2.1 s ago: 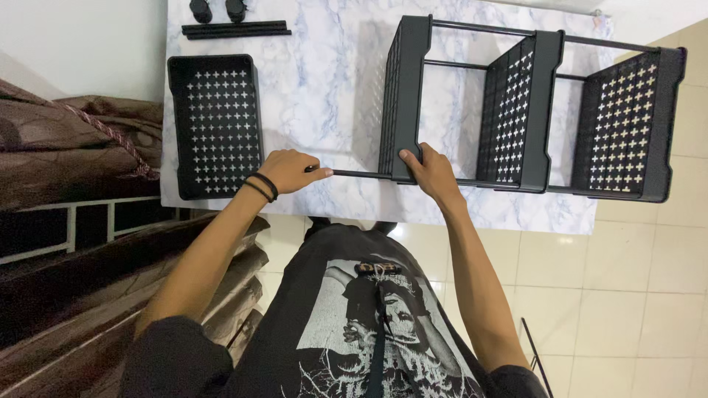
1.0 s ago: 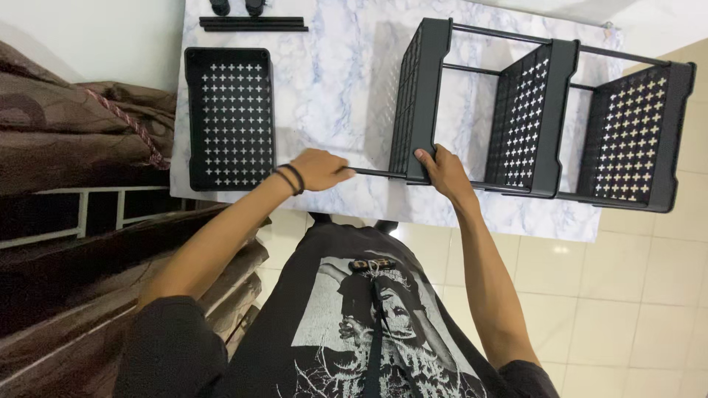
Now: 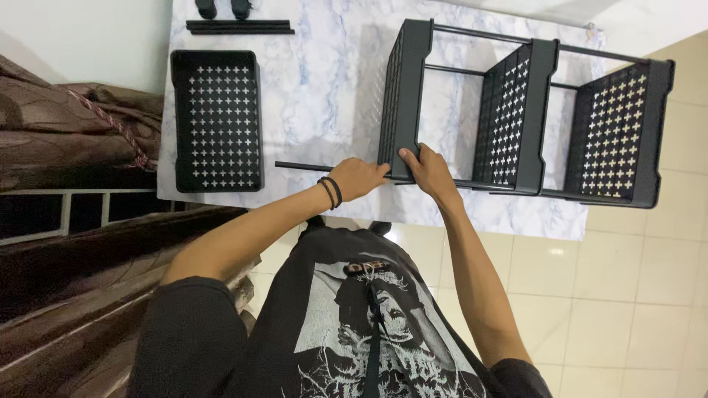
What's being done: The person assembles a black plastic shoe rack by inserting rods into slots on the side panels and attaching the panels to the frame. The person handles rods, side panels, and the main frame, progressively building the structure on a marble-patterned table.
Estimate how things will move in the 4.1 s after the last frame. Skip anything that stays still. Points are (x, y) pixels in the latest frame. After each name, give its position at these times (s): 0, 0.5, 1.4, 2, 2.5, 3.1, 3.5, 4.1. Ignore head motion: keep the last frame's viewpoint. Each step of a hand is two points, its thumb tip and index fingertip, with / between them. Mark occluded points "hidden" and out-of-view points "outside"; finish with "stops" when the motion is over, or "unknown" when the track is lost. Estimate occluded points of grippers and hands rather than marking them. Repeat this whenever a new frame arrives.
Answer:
black three-tier rack frame: (518, 117) (517, 119) (505, 96) (505, 96) (505, 96) (520, 110) (533, 118) (542, 114)
black rod: (242, 32) (242, 32) (242, 32) (245, 22) (261, 27) (337, 33) (353, 35) (357, 34)
left hand: (385, 183)/(377, 173) (335, 142)/(335, 123) (267, 43)/(264, 33) (276, 30)/(278, 14) (289, 28)/(292, 21) (374, 29)/(376, 26) (387, 33)/(391, 27) (392, 34)/(394, 28)
right hand: (402, 149)/(417, 165) (409, 143)/(437, 128) (292, 53)/(301, 29) (301, 62)/(315, 45) (333, 67)/(346, 55) (433, 35)/(459, 15) (415, 40)/(449, 28) (417, 35)/(449, 18)

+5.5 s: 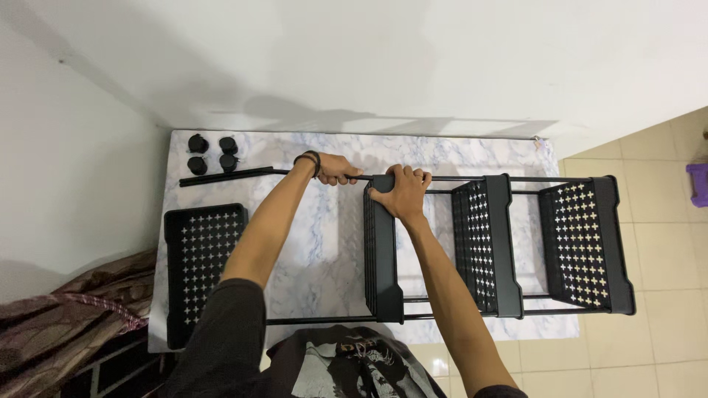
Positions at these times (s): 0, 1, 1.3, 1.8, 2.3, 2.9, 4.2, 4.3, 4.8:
black three-tier rack frame: (489, 245) (486, 240) (486, 238) (484, 236) (484, 235) (483, 229) (483, 235) stops
left hand: (362, 173)/(348, 185) (339, 173)/(328, 194) (342, 180)/(331, 186) (343, 183)/(331, 179) (351, 177)/(324, 183) (348, 187)/(331, 185) (358, 178)/(346, 195) (358, 183)/(346, 194) (361, 184)/(349, 180)

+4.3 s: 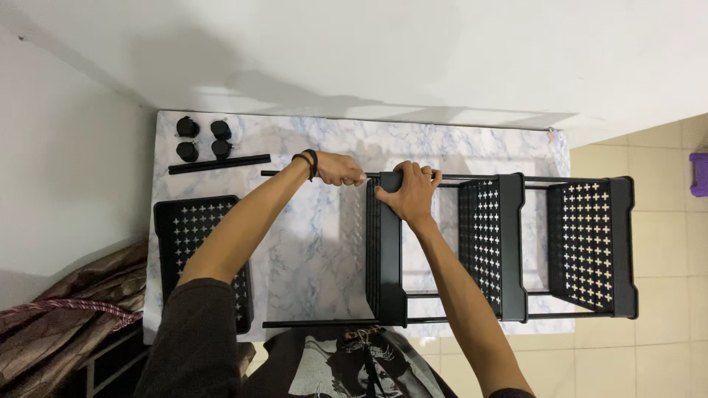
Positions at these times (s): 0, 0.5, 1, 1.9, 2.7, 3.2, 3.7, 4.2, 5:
left hand: (364, 179)/(351, 188) (368, 181)/(355, 175) (368, 180)/(354, 178) (367, 189)/(355, 164) (308, 181)/(286, 185) (320, 173)/(284, 181) (325, 169)/(298, 179) (327, 176)/(299, 185) (322, 182)/(313, 159)

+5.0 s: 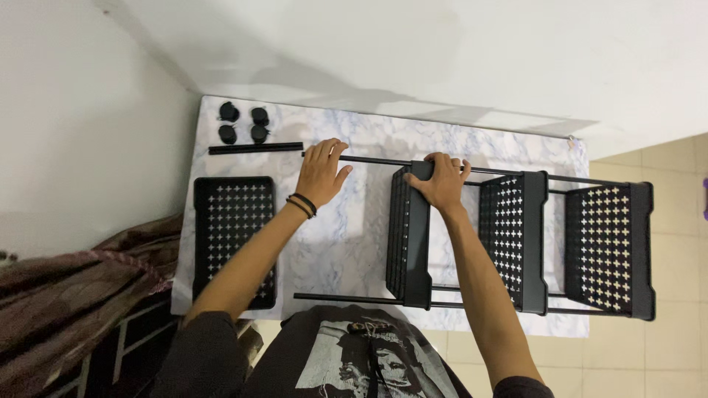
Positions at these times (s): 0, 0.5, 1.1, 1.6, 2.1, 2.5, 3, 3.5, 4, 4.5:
black three-tier rack frame: (515, 240) (515, 237) (522, 232) (522, 232) (505, 227) (503, 235) (518, 259) (533, 274) (542, 222) (534, 196)
left hand: (350, 168)/(343, 146) (280, 223)/(268, 211) (310, 256)/(306, 247) (405, 337)/(398, 328) (405, 301)/(372, 279) (407, 296)/(379, 281) (414, 298)/(383, 287) (427, 267)/(390, 256) (431, 203)/(401, 186) (424, 156)/(404, 151)
right hand: (405, 178)/(429, 162) (406, 179)/(435, 159) (486, 280)/(510, 276) (514, 317)/(537, 317) (497, 300)/(508, 286) (498, 298)/(499, 291) (525, 299)/(527, 308) (555, 268)/(561, 290) (570, 202)/(564, 219) (565, 159)/(564, 171)

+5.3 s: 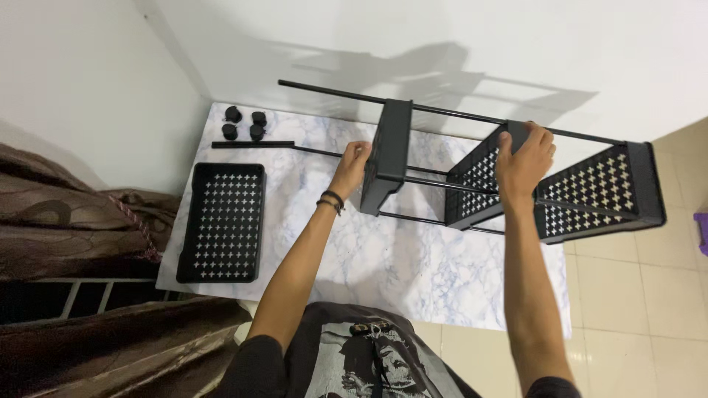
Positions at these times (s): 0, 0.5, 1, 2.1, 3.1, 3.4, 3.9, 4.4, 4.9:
black three-tier rack frame: (489, 177) (486, 176) (486, 176) (486, 176) (486, 176) (502, 204) stops
black rod: (253, 146) (253, 146) (253, 146) (228, 142) (287, 198) (311, 209) (318, 214) (320, 211) (321, 208)
left hand: (369, 148)/(366, 146) (282, 174)/(281, 170) (236, 144)/(239, 139) (233, 138)/(236, 137) (293, 199)/(296, 193) (326, 215)/(323, 209) (338, 223)/(332, 217) (344, 219)/(333, 218) (353, 220)/(338, 218)
right hand: (504, 134)/(526, 125) (296, 185)/(297, 174) (271, 171)/(275, 158) (287, 182)/(292, 173) (419, 198)/(426, 197) (410, 202)/(420, 195) (403, 211)/(417, 231) (403, 209)/(415, 226) (402, 208)/(414, 225)

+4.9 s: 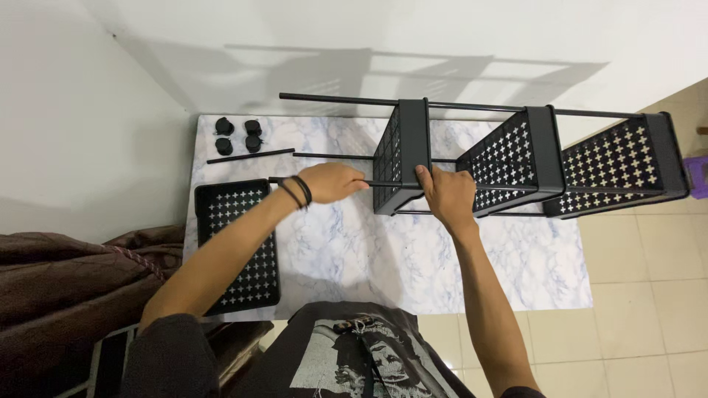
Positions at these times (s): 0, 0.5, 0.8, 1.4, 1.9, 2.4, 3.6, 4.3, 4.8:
left hand: (369, 187)/(352, 188) (370, 189)/(354, 184) (376, 179)/(350, 185) (376, 189)/(355, 185) (381, 178)/(355, 186) (383, 189)/(372, 179) (389, 192)/(382, 175) (393, 181)/(371, 188) (394, 191)/(380, 183)

